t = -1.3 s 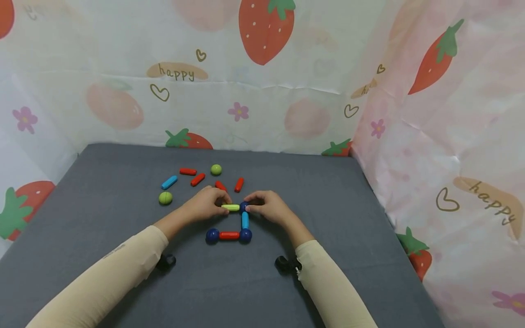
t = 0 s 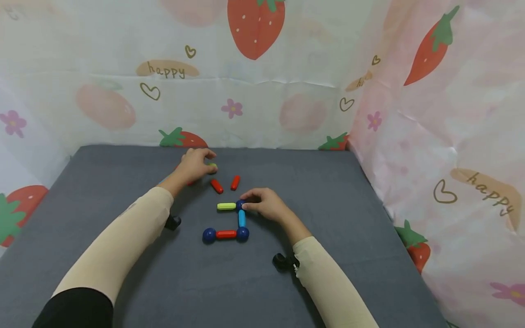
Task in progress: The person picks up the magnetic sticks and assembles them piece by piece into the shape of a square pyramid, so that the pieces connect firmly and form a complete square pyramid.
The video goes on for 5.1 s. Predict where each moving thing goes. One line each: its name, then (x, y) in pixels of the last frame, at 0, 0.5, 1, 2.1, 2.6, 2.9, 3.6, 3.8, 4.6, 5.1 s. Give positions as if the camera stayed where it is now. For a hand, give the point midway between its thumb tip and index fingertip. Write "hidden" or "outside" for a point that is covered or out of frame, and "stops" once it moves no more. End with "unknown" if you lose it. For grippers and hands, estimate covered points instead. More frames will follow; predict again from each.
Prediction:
lime green magnetic ball: (212, 168) (212, 168) (214, 169) (210, 180) (208, 196) (208, 203) (210, 206) (211, 205) stops
left hand: (217, 162) (215, 165) (216, 168) (214, 180) (211, 195) (211, 200) (213, 203) (215, 203) (220, 196) (226, 181)

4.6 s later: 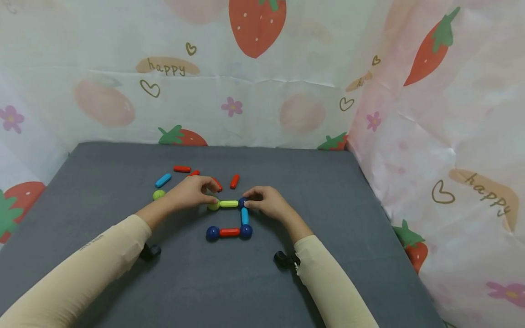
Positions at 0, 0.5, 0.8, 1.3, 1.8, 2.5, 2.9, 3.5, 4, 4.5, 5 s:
red magnetic stick: (235, 181) (235, 181) (235, 181) (235, 181) (236, 180) (236, 176) (229, 172) (217, 181) (209, 195) (208, 207) (209, 214)
left hand: (219, 194) (225, 179) (227, 176) (234, 178) (236, 180) (235, 177) (228, 173) (217, 183) (209, 195) (210, 206) (211, 212)

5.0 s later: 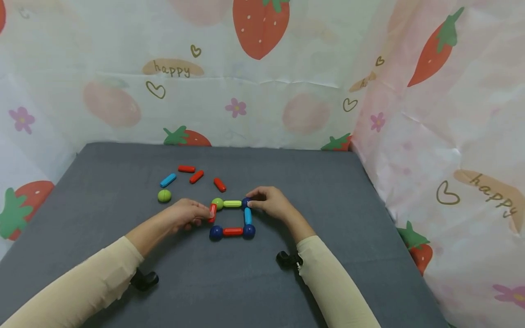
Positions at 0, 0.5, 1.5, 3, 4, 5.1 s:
left hand: (214, 212) (216, 214) (218, 216) (207, 207) (217, 181) (222, 185)

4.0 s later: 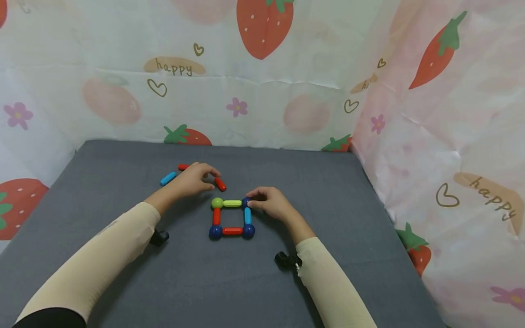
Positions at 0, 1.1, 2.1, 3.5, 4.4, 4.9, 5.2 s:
red magnetic stick: (220, 184) (221, 185) (216, 177) (215, 219) stops
left hand: (218, 181) (223, 184) (219, 177) (217, 217) (217, 221) (214, 212) (214, 200)

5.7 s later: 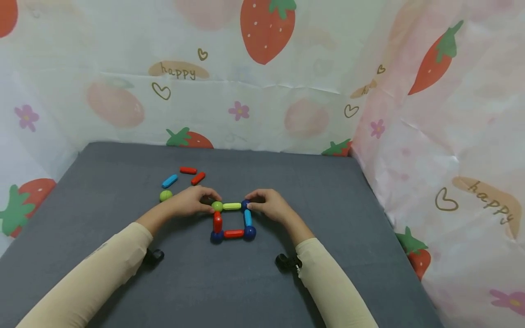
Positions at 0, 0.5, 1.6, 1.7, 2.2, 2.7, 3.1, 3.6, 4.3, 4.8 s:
lime green magnetic ball: (217, 207) (217, 207) (216, 208) (216, 208) (216, 213) (218, 219) (220, 224) stops
red magnetic stick: (217, 219) (217, 219) (221, 221) (222, 221) (227, 223) (232, 225) (236, 227) stops
red magnetic stick: (217, 225) (220, 225) (228, 223) (229, 223) (239, 222) (245, 221) (251, 219) stops
left hand: (219, 203) (219, 204) (218, 205) (218, 206) (218, 211) (218, 216) (219, 220) (209, 201) (178, 173) (177, 179)
right hand: (244, 199) (247, 200) (252, 216) (253, 215) (255, 207) (253, 201) stops

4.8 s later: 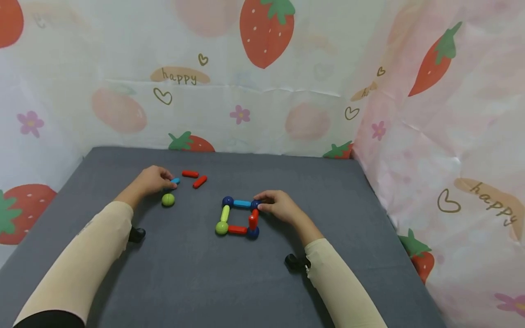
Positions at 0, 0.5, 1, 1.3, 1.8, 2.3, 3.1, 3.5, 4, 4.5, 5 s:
light blue magnetic stick: (173, 182) (177, 171) (190, 172) (196, 179) (212, 202) (221, 218) (223, 220) stops
left hand: (178, 182) (183, 173) (194, 174) (200, 181) (213, 201) (221, 214) (224, 218) (223, 218) (223, 204) (229, 198) (227, 200)

